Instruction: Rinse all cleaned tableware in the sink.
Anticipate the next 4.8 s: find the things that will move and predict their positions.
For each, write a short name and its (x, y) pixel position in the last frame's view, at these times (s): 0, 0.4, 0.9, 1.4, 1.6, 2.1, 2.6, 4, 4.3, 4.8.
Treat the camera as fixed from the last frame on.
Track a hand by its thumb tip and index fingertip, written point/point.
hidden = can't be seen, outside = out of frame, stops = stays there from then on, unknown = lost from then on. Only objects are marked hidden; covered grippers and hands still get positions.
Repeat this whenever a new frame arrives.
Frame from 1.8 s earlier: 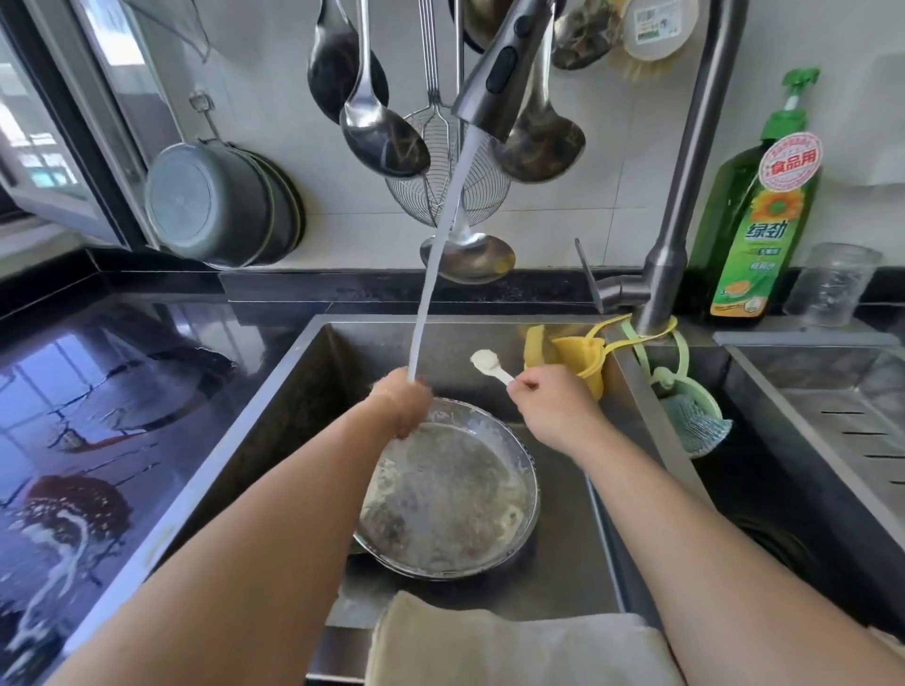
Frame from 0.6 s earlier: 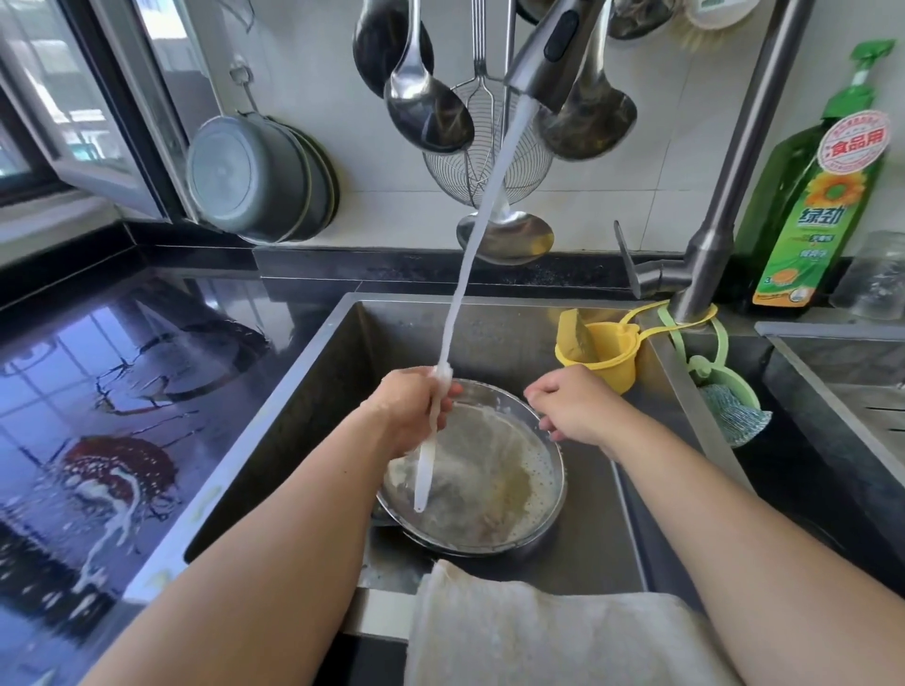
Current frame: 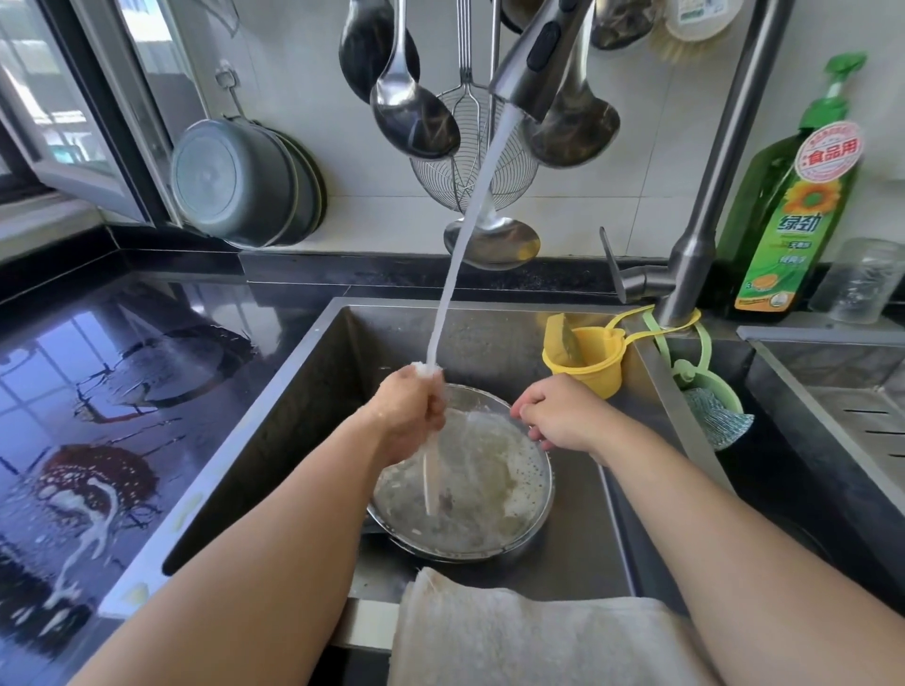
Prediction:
small white plastic spoon: (430, 441) (430, 437) (422, 440) (417, 436) (394, 460) (423, 435) (468, 390) (563, 334) stops
round shallow steel pan: (460, 472) (460, 472) (460, 472) (460, 472) (460, 472) (460, 472) (460, 472) (460, 453) (469, 444) (474, 427)
pull-out faucet spray head: (540, 57) (540, 57) (540, 57) (540, 57) (540, 57) (540, 57) (540, 57) (540, 57) (542, 52) (505, 276)
faucet lever handle: (614, 266) (614, 266) (614, 266) (614, 266) (614, 266) (603, 248) stops
left hand: (436, 383)/(444, 380) (437, 389)/(456, 382) (433, 376)/(441, 379) (435, 379)/(445, 375) (424, 346)/(441, 382) (430, 370)/(446, 365) (487, 359)/(469, 350) (373, 402)/(376, 410) (378, 379)/(386, 386) (420, 348)/(440, 343)
right hand: (532, 407)/(513, 418) (530, 411)/(510, 423) (534, 408)/(515, 419) (530, 381)/(512, 387) (531, 377)/(514, 381) (605, 288)/(601, 272) (484, 328)/(487, 335) (612, 133)/(610, 112) outside/(550, 16) (494, 228)/(500, 241)

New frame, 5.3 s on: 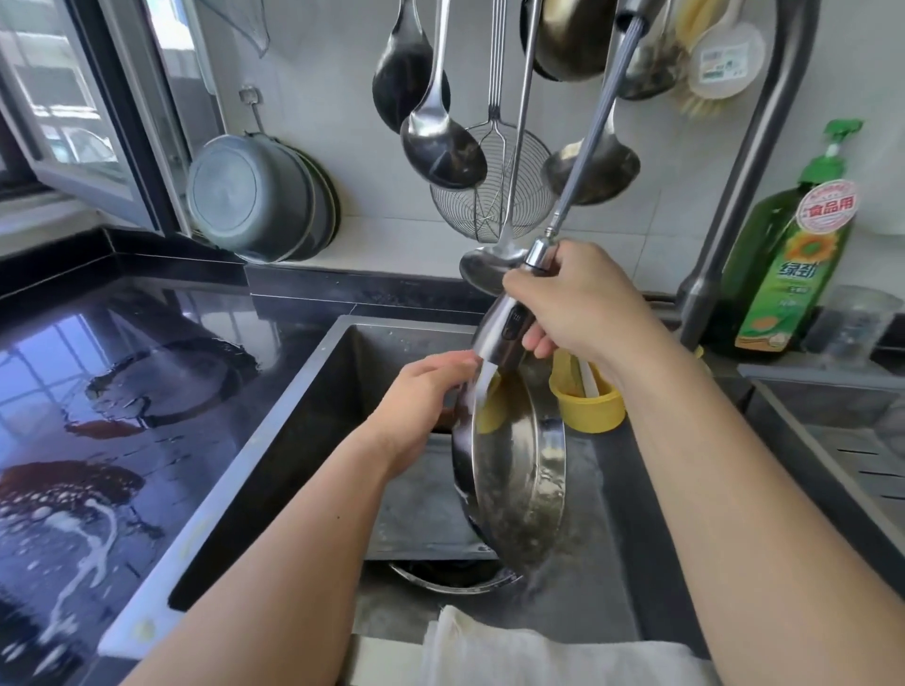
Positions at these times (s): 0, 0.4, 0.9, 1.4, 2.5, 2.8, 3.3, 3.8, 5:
round shallow steel pan: (509, 460) (516, 460) (474, 482) (479, 479) (470, 481) (466, 460) (443, 452) (450, 456) (490, 474)
pull-out faucet spray head: (509, 318) (508, 307) (476, 297) (514, 297) (565, 306) (575, 315) (503, 309) (483, 297) (578, 315)
left hand: (473, 367)/(494, 378) (474, 404)/(464, 375) (406, 431)/(410, 407) (401, 425)/(409, 404) (399, 406)/(406, 397) (393, 395)/(396, 391) (384, 403)/(387, 389) (401, 374)/(402, 391) (446, 460)/(451, 403)
right hand: (516, 272)/(520, 281) (522, 268)/(530, 279) (493, 257)/(498, 263) (526, 264)/(539, 266) (557, 274)/(574, 265) (560, 284)/(577, 282) (504, 271)/(515, 274) (493, 262)/(500, 268) (567, 281)/(583, 277)

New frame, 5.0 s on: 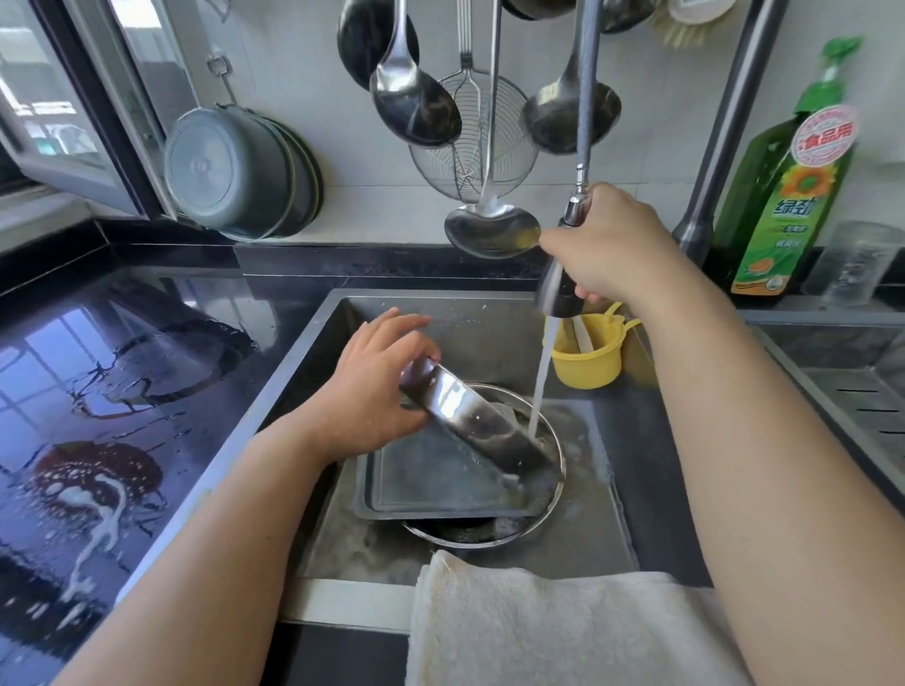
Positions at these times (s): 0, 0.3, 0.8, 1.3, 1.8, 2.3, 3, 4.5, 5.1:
round shallow steel pan: (479, 429) (442, 404) (447, 393) (460, 408) (447, 412) (464, 421) (456, 403) (438, 397) (473, 402)
pull-out faucet spray head: (564, 269) (577, 264) (510, 262) (478, 257) (526, 274) (488, 266) (540, 254) (482, 255) (568, 259)
left hand: (439, 420)/(440, 365) (467, 384)/(434, 355) (434, 349)/(446, 351) (419, 358)/(434, 346) (384, 375)/(392, 362) (407, 371)/(427, 355) (402, 341)/(427, 332) (388, 343)/(410, 325) (423, 418)/(427, 373)
right hand: (547, 232)/(565, 227) (566, 228)/(586, 221) (512, 228)/(519, 225) (480, 220)/(489, 214) (516, 231)/(528, 238) (486, 229)/(492, 241) (532, 219)/(552, 213) (485, 215)/(500, 218) (555, 225)/(568, 216)

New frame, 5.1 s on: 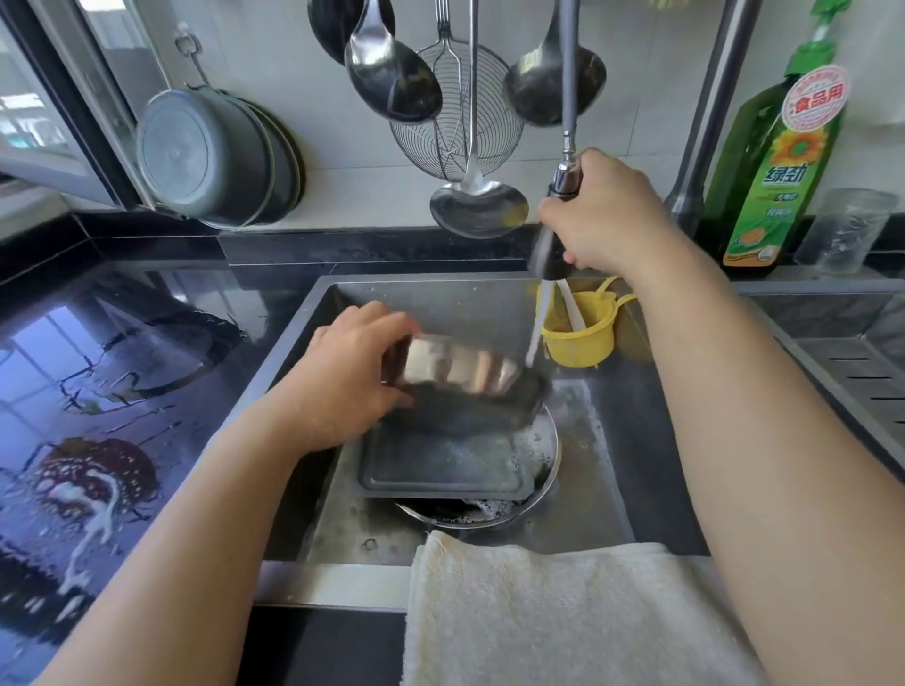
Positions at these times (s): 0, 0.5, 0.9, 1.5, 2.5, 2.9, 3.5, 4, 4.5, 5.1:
round shallow steel pan: (464, 383) (463, 389) (492, 406) (485, 434) (462, 410) (462, 402) (468, 412) (462, 383) (438, 390) (661, 343)
pull-out faucet spray head: (556, 235) (507, 244) (464, 232) (475, 226) (565, 252) (472, 242) (541, 237) (584, 200) outside outside
left hand: (415, 401)/(416, 355) (381, 377)/(363, 399) (393, 383)/(388, 395) (387, 399)/(385, 402) (363, 366)/(364, 386) (360, 370)/(365, 382) (371, 379)/(374, 379) (390, 357)/(404, 315) (384, 346)/(382, 336) (540, 347)/(550, 353)
right hand: (542, 200)/(554, 190) (490, 202)/(503, 220) (462, 189)/(467, 208) (475, 184)/(490, 192) (538, 218)/(552, 228) (470, 202)/(482, 213) (524, 205)/(548, 195) (551, 210)/(572, 209) (718, 289)/(711, 249) outside

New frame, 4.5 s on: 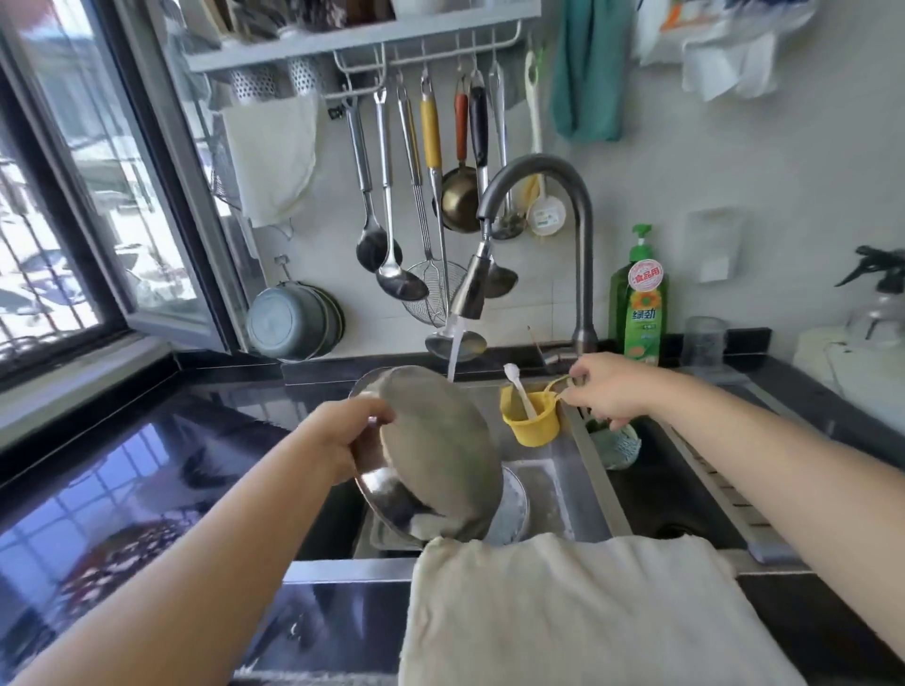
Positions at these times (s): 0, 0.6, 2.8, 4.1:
round shallow steel pan: (427, 453) (550, 420) hidden (539, 418)
pull-out faucet spray head: (472, 284) (472, 284) (440, 273) (416, 382)
gray rectangular baking tray: (389, 537) hidden (435, 507) (438, 478)
left hand: (397, 427)/(396, 422) (469, 421)/(471, 423) (373, 506)/(373, 514) (398, 427)/(411, 424)
right hand: (559, 390)/(566, 368) (689, 366)/(694, 359) (464, 240)/(484, 237) (430, 361)/(440, 358)

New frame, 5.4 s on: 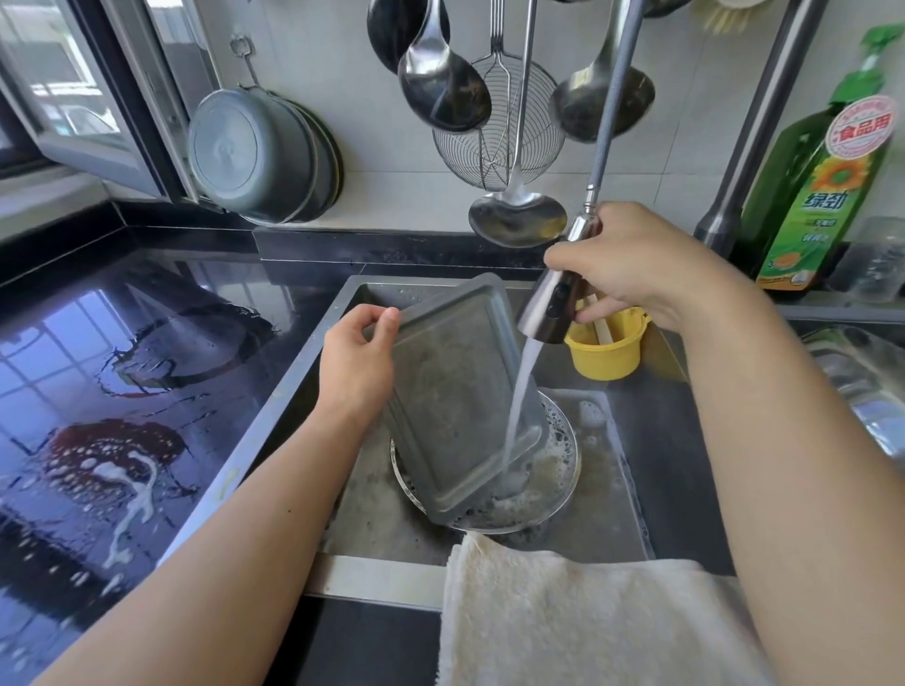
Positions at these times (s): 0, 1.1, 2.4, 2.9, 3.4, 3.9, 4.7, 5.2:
pull-out faucet spray head: (559, 290) (519, 271) (623, 281) (618, 278) (601, 291) (498, 275) (499, 253) (504, 255)
gray rectangular baking tray: (460, 396) (483, 427) (477, 398) (457, 363) (463, 374) (426, 403) (420, 419) (425, 412)
left hand: (389, 305)/(401, 328) (422, 316)/(438, 338) (468, 332)/(443, 332) (450, 265)/(421, 240) (413, 241)/(422, 257) (393, 283)/(413, 282) (406, 324)/(427, 289) (417, 310)/(433, 302)
right hand: (549, 259)/(557, 254) (513, 232)/(535, 229) (605, 255)/(621, 240) (603, 250)/(620, 239) (586, 261)/(595, 258) (503, 233)/(501, 242) (513, 223)/(516, 232) (516, 229)/(515, 224)

